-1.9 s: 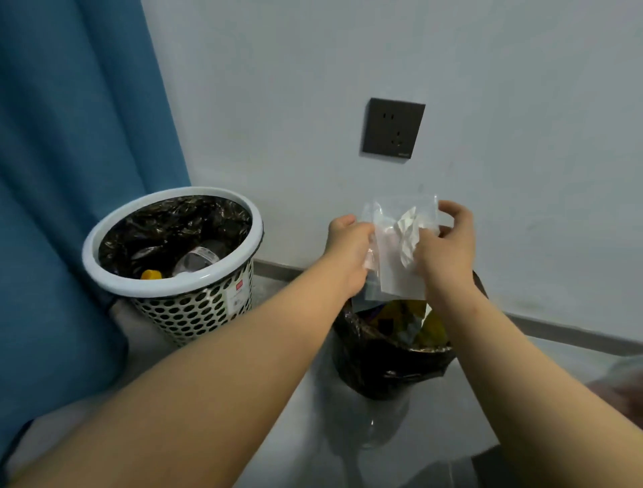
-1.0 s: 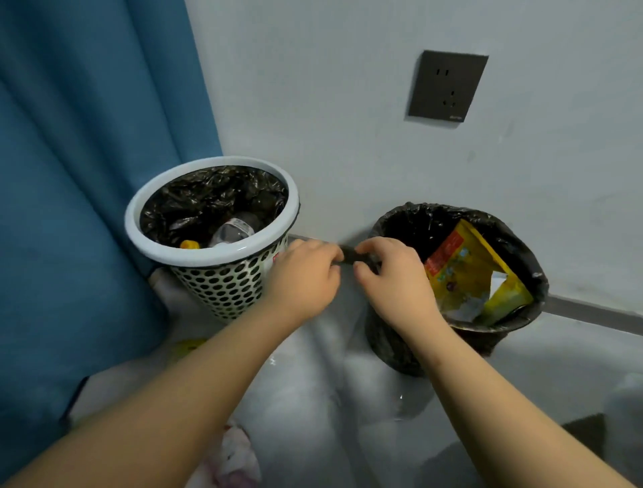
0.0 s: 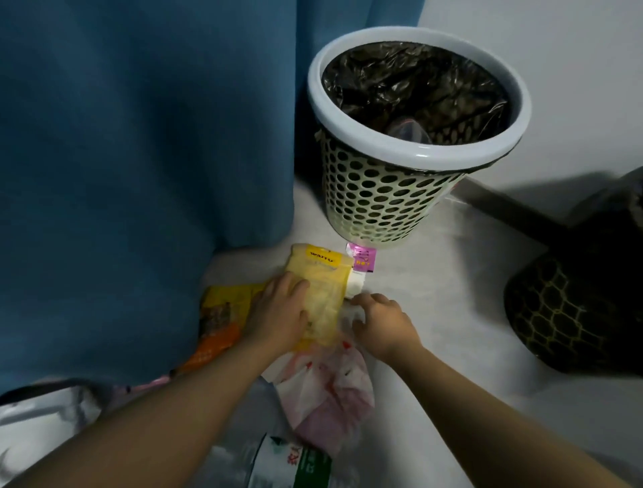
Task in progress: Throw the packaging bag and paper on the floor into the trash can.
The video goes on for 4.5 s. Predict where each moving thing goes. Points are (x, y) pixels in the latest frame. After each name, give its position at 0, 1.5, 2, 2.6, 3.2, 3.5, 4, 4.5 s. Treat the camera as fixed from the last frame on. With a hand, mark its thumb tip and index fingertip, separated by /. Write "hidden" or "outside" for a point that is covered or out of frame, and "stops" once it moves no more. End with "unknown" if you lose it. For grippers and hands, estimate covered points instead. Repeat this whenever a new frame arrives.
pale yellow WAITU bag: (320, 292) (323, 308) (334, 318) (417, 331) (432, 327) (438, 354) (447, 370) (468, 362)
small white and magenta packet: (359, 268) (359, 312) (384, 320) (434, 286) (390, 329) (392, 337) (400, 349) (419, 336)
left hand: (306, 305)/(308, 276) (302, 314)/(302, 291) (301, 321)/(315, 302) (369, 326)/(376, 292) (386, 331)/(371, 304) (388, 329)/(372, 301) (390, 331)/(380, 321) (412, 311)/(399, 312)
right hand: (355, 319)/(351, 295) (373, 329)/(364, 299) (406, 342)/(397, 330) (470, 313)/(457, 302) (410, 376)/(393, 356) (415, 337)/(450, 303) (409, 357)/(453, 315) (435, 346)/(470, 301)

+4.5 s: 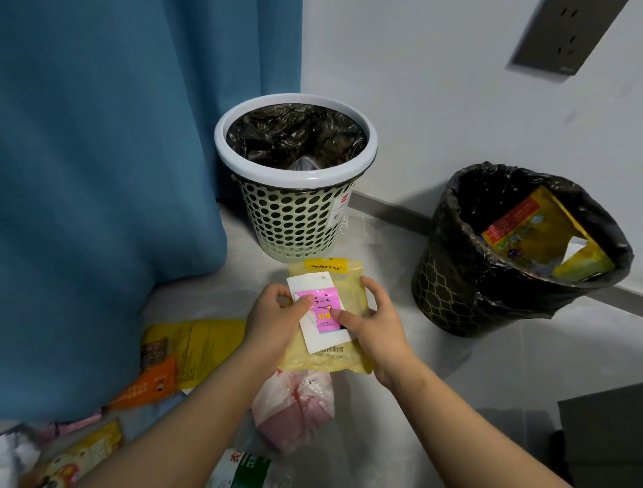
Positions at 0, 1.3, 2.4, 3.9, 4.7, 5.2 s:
pale yellow WAITU bag: (337, 312) (545, 201) hidden hidden hidden hidden
small white and magenta packet: (320, 312) (528, 210) hidden hidden hidden hidden
clear plastic bag: hidden (356, 221) (356, 221) (356, 223) (359, 266) (352, 303)
left hand: (312, 294)/(300, 295) (476, 208)/(486, 201) (323, 289)/(330, 290) (335, 309)/(317, 275) (323, 310)/(314, 277) (326, 333)/(317, 314)
right hand: (328, 315)/(353, 278) (547, 210)/(553, 168) (363, 281)/(358, 260) (350, 256)/(358, 232) (352, 314)/(359, 293) (342, 375)/(350, 346)

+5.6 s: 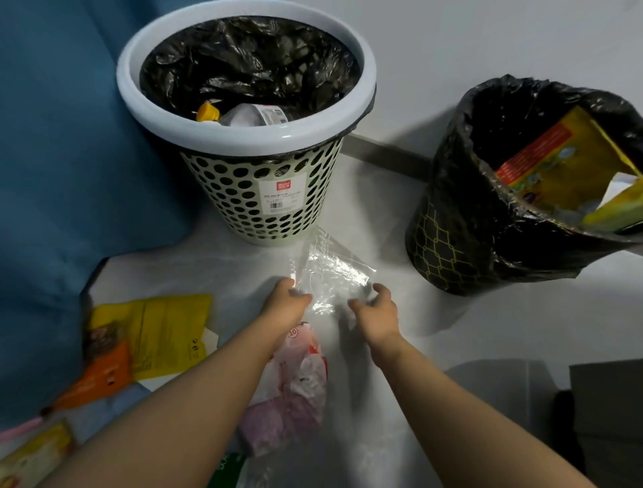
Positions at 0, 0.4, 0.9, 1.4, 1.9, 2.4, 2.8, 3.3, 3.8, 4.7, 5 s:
clear plastic bag: (333, 274) (333, 270) (344, 245) (366, 242) (373, 247) (451, 159) outside hidden hidden hidden hidden
crumpled pink and white plastic bag: (289, 392) (289, 392) (289, 392) (289, 392) (289, 392) (289, 392) (289, 392) (289, 392) (289, 392) (289, 392) (274, 383)
left hand: (308, 294)/(294, 280) (307, 276)/(305, 284) (308, 238)/(311, 241) (317, 239)/(316, 236) (329, 223)/(323, 218) (383, 156)/(379, 149) (540, 116)/(501, 106) (513, 161)/(507, 156) (343, 238)/(343, 233) (218, 386)/(222, 357) (250, 429)/(249, 354)
right hand: (346, 298)/(368, 281) (354, 287)/(351, 288) (367, 248)/(367, 251) (392, 284)/(396, 280) (421, 270)/(431, 256) (450, 195)/(457, 199) outside (613, 161)/(623, 122) (393, 227)/(391, 201) (261, 400)/(257, 351) (268, 430)/(265, 350)

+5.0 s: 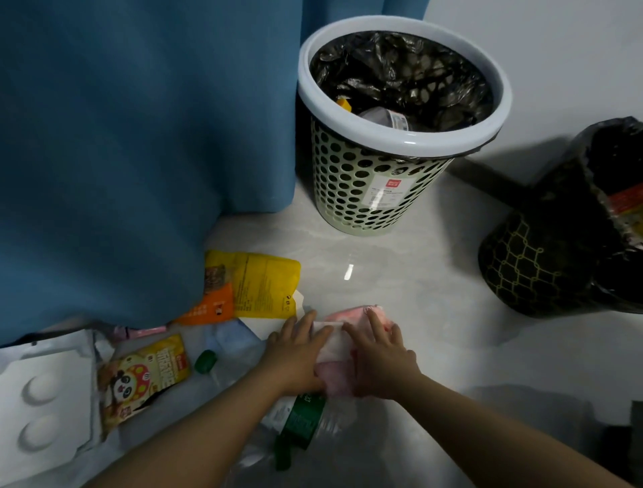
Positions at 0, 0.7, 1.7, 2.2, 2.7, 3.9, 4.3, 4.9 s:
crumpled pink and white plastic bag: (342, 350) (337, 351) (368, 301) (418, 258) outside outside stops
bright yellow WAITU pouch: (259, 284) (259, 284) (259, 284) (259, 284) (259, 284) (259, 284) (259, 284) (220, 264)
left hand: (328, 380)/(330, 319) (317, 340)/(326, 311) (364, 275)/(352, 257) (406, 256)/(417, 220) (619, 122)/(631, 80) (314, 271)/(321, 262) (213, 314)/(223, 297) (153, 277)/(165, 240)
right hand: (340, 385)/(344, 319) (350, 355)/(342, 333) (385, 304)/(383, 310) (454, 257)/(468, 238) outside (362, 267)/(357, 248) (271, 301)/(264, 271) (234, 297)/(224, 265)

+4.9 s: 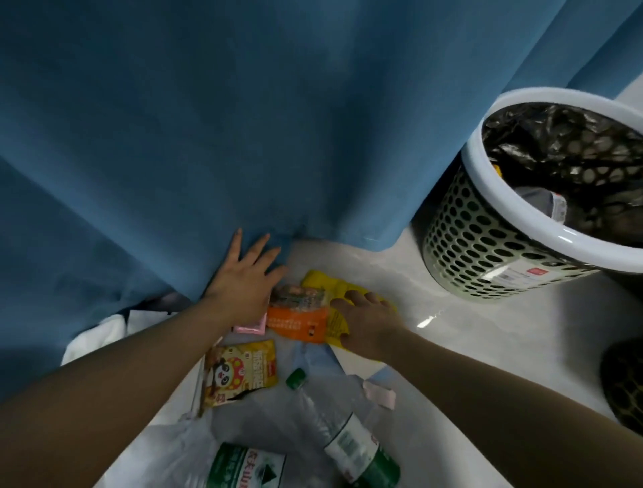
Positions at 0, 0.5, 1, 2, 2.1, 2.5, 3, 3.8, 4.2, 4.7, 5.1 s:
pink snack wrapper: (251, 325) (259, 311) (266, 298) (345, 325) (343, 323) (343, 335) (367, 339) (506, 324) outside outside outside
orange snack wrapper: (298, 314) (298, 314) (311, 315) (383, 337) (379, 337) (386, 349) (399, 323) (540, 288) outside outside outside
bright yellow WAITU pouch: (337, 300) (355, 304) (372, 312) (471, 353) (468, 356) (467, 389) (450, 408) stops
black trash can with black liner: (625, 382) (625, 382) (625, 382) (625, 382) (625, 382) (625, 382) (625, 382) (625, 382) (625, 382) (625, 382) outside
left hand: (273, 290)/(288, 258) (278, 325)/(289, 281) (259, 348)/(280, 303) (360, 342)/(333, 296) (358, 341)/(336, 297) (356, 342)/(339, 317) (383, 337)/(365, 311) (514, 313)/(512, 265) outside outside outside
right hand: (336, 330)/(330, 294) (325, 348)/(321, 307) (333, 355)/(325, 311) (395, 349)/(404, 306) (391, 351)/(402, 310) (402, 349)/(407, 319) (407, 333)/(402, 327) (550, 349)/(567, 315) outside outside outside

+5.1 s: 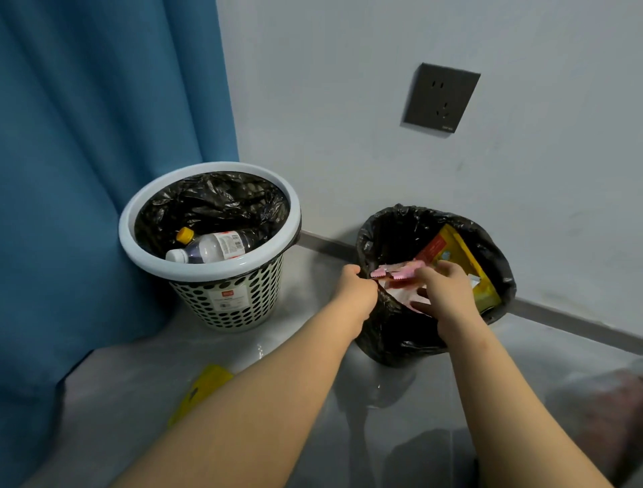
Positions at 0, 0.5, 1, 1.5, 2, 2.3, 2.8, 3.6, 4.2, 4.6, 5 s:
pink snack wrapper: (398, 271) (303, 282) (303, 282) (303, 282) hidden hidden hidden hidden hidden hidden hidden
orange snack wrapper: (407, 292) (331, 308) stops
bright yellow WAITU pouch: (203, 392) (203, 392) (203, 392) (203, 392) (203, 392) (180, 418) (185, 399) (207, 376) (191, 383) (129, 381) (106, 421)
light blue packet: (202, 470) (202, 470) (202, 470) (202, 470) (202, 470) (202, 470) (210, 453) (219, 446) (160, 393) (148, 407) (178, 369)
black trash can with black liner: (430, 285) (423, 283) (362, 283) (375, 270) stops
left hand: (370, 283)/(363, 266) (379, 295)/(370, 289) (309, 308)/(304, 304) (216, 372)/(216, 366) (163, 458)/(168, 438) (172, 465)/(174, 424) (189, 471)/(192, 410) (193, 439)/(180, 416) (134, 404)/(128, 400) (143, 409)/(154, 394) (142, 422)/(151, 407)
right hand: (416, 269)/(431, 259) (398, 300)/(385, 302) (329, 314)/(321, 322) (223, 370)/(227, 368) (205, 456)/(212, 430) (211, 472)/(217, 406) (217, 432)/(226, 402) (249, 400)/(245, 391) (236, 404)/(226, 399) (173, 412)/(170, 396) (161, 418)/(175, 401)

